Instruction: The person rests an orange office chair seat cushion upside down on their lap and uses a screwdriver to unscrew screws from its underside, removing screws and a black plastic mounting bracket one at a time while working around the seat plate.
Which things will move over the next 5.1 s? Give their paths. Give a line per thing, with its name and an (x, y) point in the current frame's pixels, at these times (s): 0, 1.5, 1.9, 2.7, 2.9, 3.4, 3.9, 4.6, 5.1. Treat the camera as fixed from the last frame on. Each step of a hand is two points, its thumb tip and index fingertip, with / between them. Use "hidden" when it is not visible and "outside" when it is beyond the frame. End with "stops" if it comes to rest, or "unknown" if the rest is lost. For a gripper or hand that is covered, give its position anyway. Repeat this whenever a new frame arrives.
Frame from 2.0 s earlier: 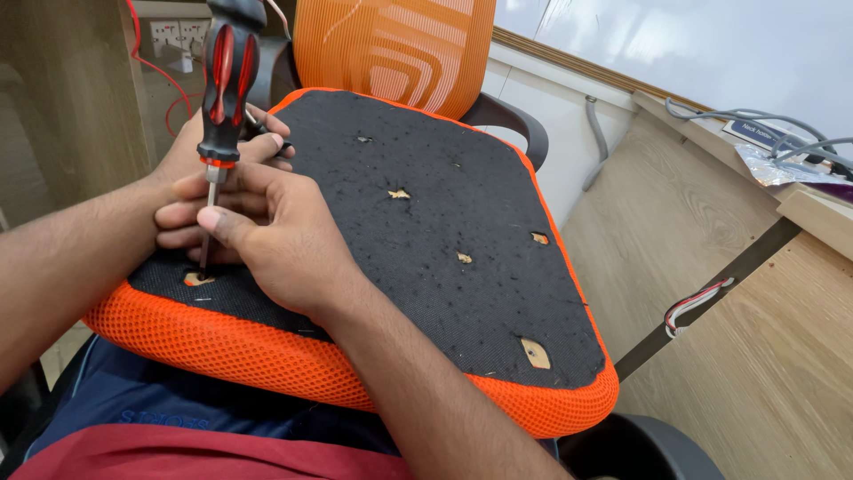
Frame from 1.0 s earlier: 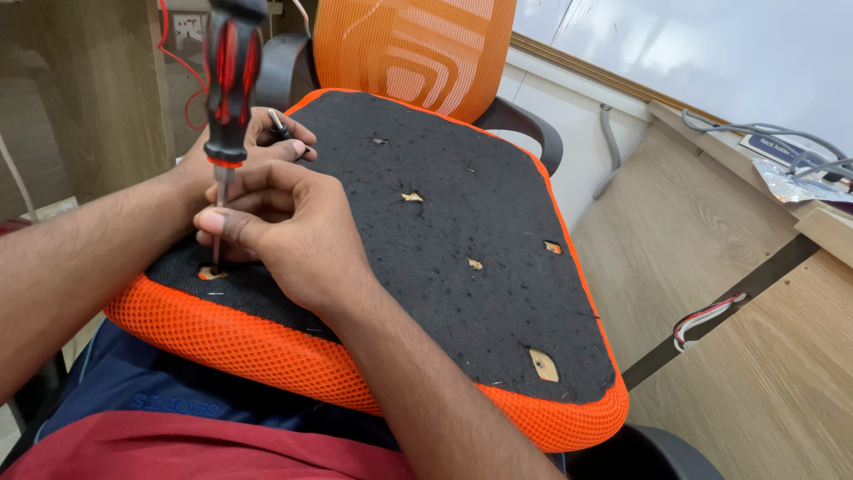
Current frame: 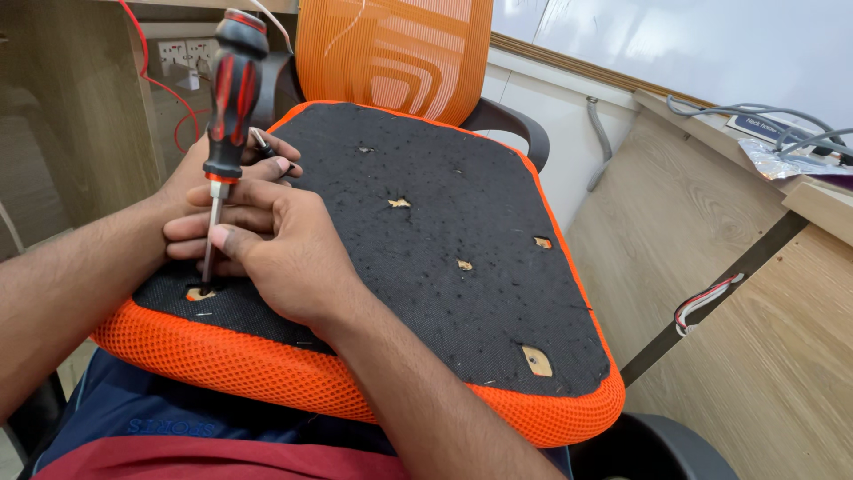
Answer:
right hand: (202, 221)/(190, 197) (203, 230)/(189, 210) (204, 235)/(208, 224) (211, 231)/(207, 218) (208, 239)/(185, 215) (203, 240)/(204, 234) (208, 218)/(195, 203) (205, 222)/(196, 208) (216, 231)/(205, 209)

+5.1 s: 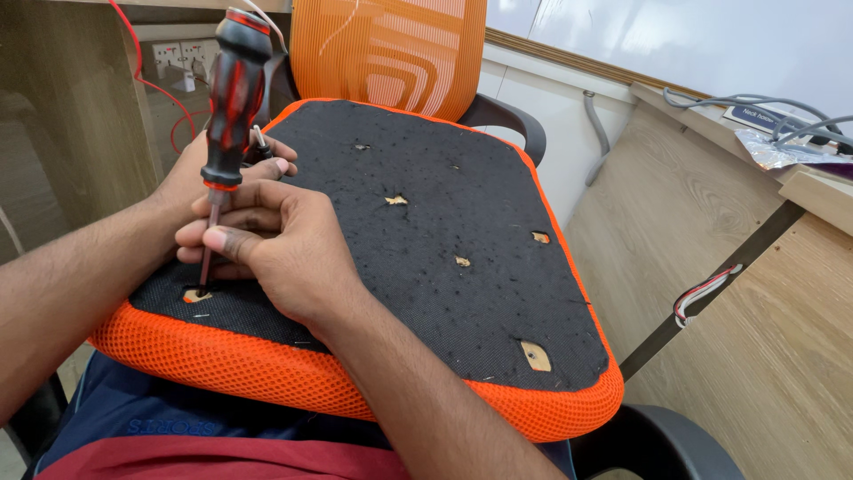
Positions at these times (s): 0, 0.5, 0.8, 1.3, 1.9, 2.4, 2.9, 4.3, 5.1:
red and black screwdriver: (227, 141) (225, 141) (235, 146) (230, 148) (236, 148) (267, 161) (256, 157) (242, 148) (243, 151)
left hand: (281, 163)/(283, 160) (274, 140)/(280, 154) (277, 140)/(267, 176) (288, 149)/(268, 186) (286, 147)/(271, 188) (285, 167)/(277, 188) (293, 152)/(283, 186) stops
right hand: (211, 229)/(200, 208) (206, 225)/(197, 208) (206, 233)/(209, 216) (200, 221)/(189, 202) (197, 234)/(213, 219) (209, 236)/(201, 199) (198, 255)/(206, 225) (207, 236)/(216, 218) (209, 239)/(215, 223)

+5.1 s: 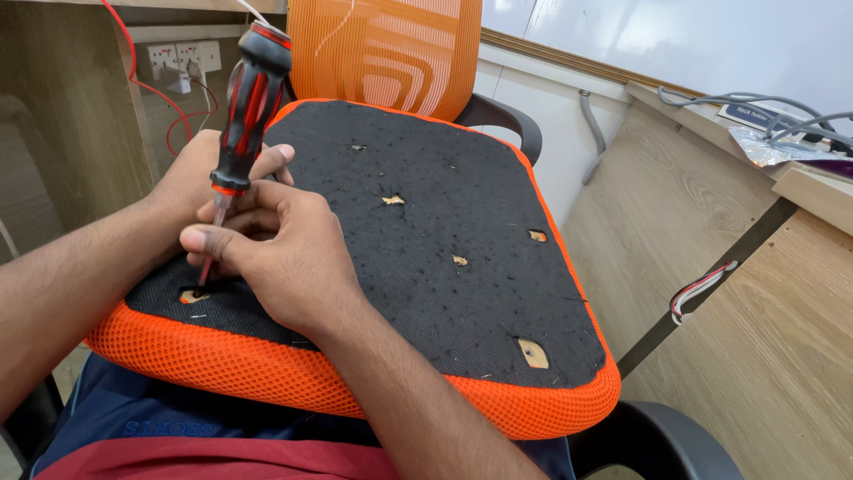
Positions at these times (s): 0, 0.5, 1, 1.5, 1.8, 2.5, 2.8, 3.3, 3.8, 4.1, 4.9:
red and black screwdriver: (239, 149) (245, 155) (323, 146) (503, 149) (503, 147) (504, 147) (499, 149) (453, 110) (329, 108) (354, 119) (369, 130)
small black and silver hardware pieces: hidden hidden hidden hidden hidden hidden hidden (200, 161) (209, 165) (226, 162) hidden
left hand: (285, 154)/(277, 188) (287, 152)/(276, 185) (213, 126)/(225, 151) (250, 163)/(250, 185) (264, 170)/(244, 186) (240, 161)/(218, 175) (213, 158)/(194, 178) (207, 167)/(218, 178) (205, 183)/(248, 179) (218, 178)/(249, 179) (261, 193)/(310, 183)
right hand: (205, 238)/(211, 222) (198, 239)/(185, 210) (264, 196)/(264, 190) (457, 173)/(451, 172) (465, 172)/(460, 175) (463, 174)/(456, 176) (461, 176)/(456, 178) (416, 144)/(417, 147) (291, 146)/(298, 136) (323, 166)/(327, 157) (324, 189)/(340, 178)

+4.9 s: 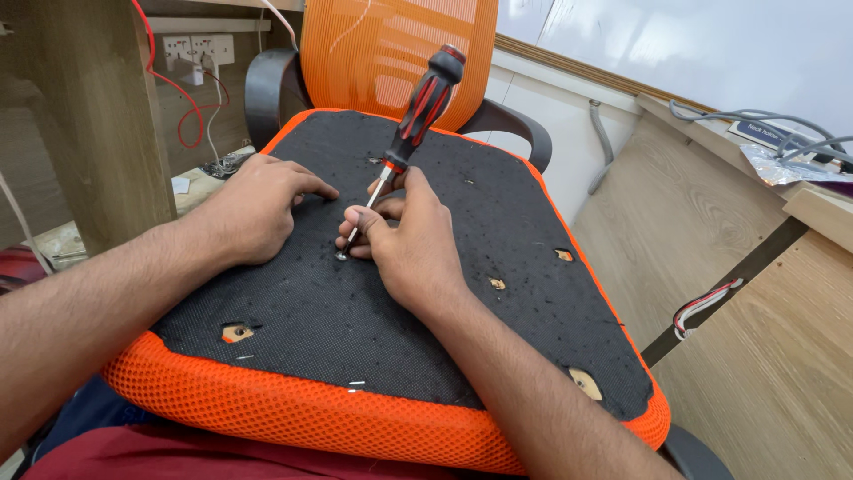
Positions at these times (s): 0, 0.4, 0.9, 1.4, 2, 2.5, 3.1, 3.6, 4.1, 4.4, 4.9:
red and black screwdriver: (403, 147) (388, 136) (366, 130) (361, 141) (356, 133) (354, 155) (421, 205) (444, 170) (427, 157) (442, 164) (410, 145)
small black and silver hardware pieces: hidden hidden hidden (297, 196) (297, 195) (295, 195) (294, 194) (305, 194) (319, 215) (319, 218) hidden
left hand: (282, 203)/(331, 194) (267, 203)/(322, 190) (277, 201)/(313, 186) (314, 209)/(321, 191) (319, 211)/(315, 188) (321, 204)/(315, 190) (316, 206)/(316, 190) (327, 205)/(344, 190) (364, 278)/(363, 245) (374, 281)/(366, 244) (376, 269)/(374, 255)
right hand: (354, 206)/(370, 194) (352, 206)/(363, 195) (343, 206)/(338, 192) (335, 211)/(335, 196) (338, 204)/(329, 190) (315, 215)/(320, 216) (325, 201)/(331, 207) (374, 170)/(363, 200) (400, 161)/(387, 226) (403, 159)/(385, 232) (355, 189)/(381, 197)

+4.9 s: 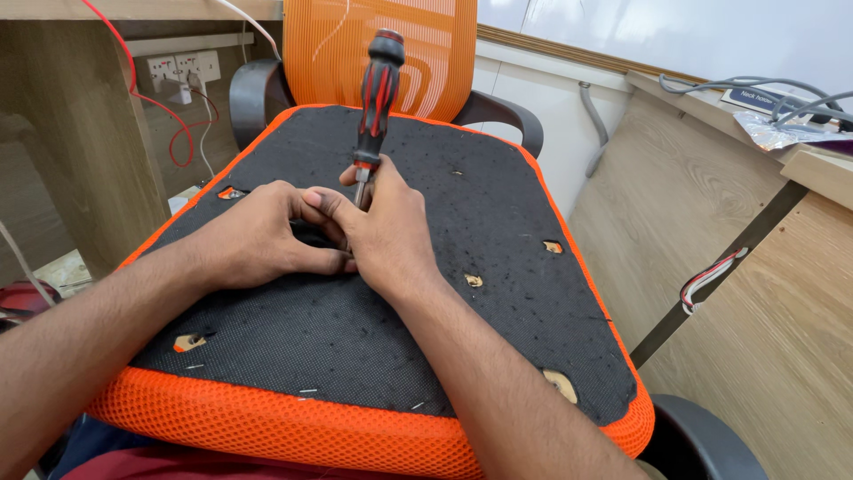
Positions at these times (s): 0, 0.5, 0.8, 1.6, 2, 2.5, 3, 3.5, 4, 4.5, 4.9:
red and black screwdriver: (369, 139) (385, 149) (388, 151) (354, 141) (351, 137) (365, 148) (351, 142) (341, 139) (326, 133) stops
left hand: (347, 268)/(347, 255) (335, 263)/(332, 245) (285, 216)/(328, 193) (286, 211)/(296, 196) (288, 212)/(296, 195) (284, 212)/(293, 197) (289, 215)/(294, 199) stops
right hand: (315, 189)/(347, 195) (343, 201)/(346, 208) (342, 196)/(343, 205) (312, 205)/(320, 207) (312, 206)/(319, 208) (319, 210)/(329, 198) (313, 204)/(312, 200) (307, 203)/(298, 195) (306, 210)/(304, 198) (313, 207)/(313, 199) (313, 212)/(311, 195)

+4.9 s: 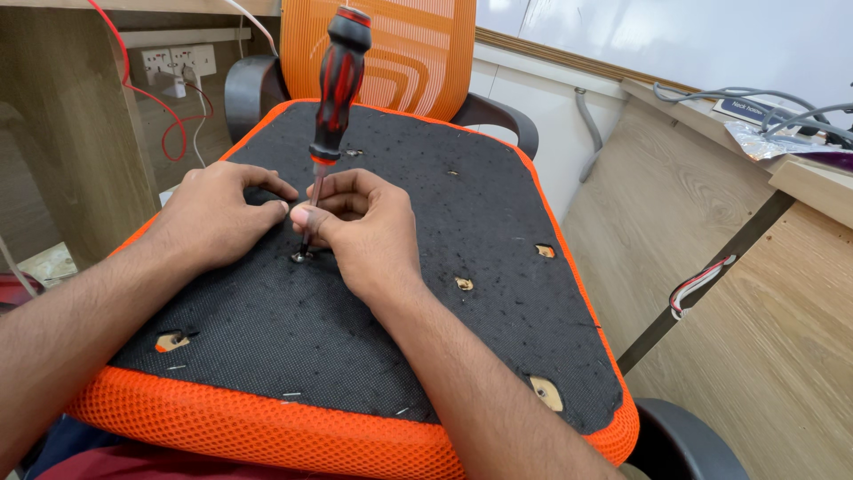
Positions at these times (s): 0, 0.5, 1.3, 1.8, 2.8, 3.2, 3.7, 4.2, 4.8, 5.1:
red and black screwdriver: (329, 131) (325, 133) (325, 129) (347, 137) (337, 132) (346, 134) (340, 135) (336, 136) (325, 132) (302, 125)
right hand: (308, 209)/(306, 193) (300, 207)/(286, 191) (306, 206)/(293, 189) (314, 203)/(299, 197) (308, 210)/(308, 206) (310, 211)/(313, 200) (309, 218)/(312, 204) (309, 202)/(297, 194) (303, 210)/(296, 201) (292, 220)/(299, 211)

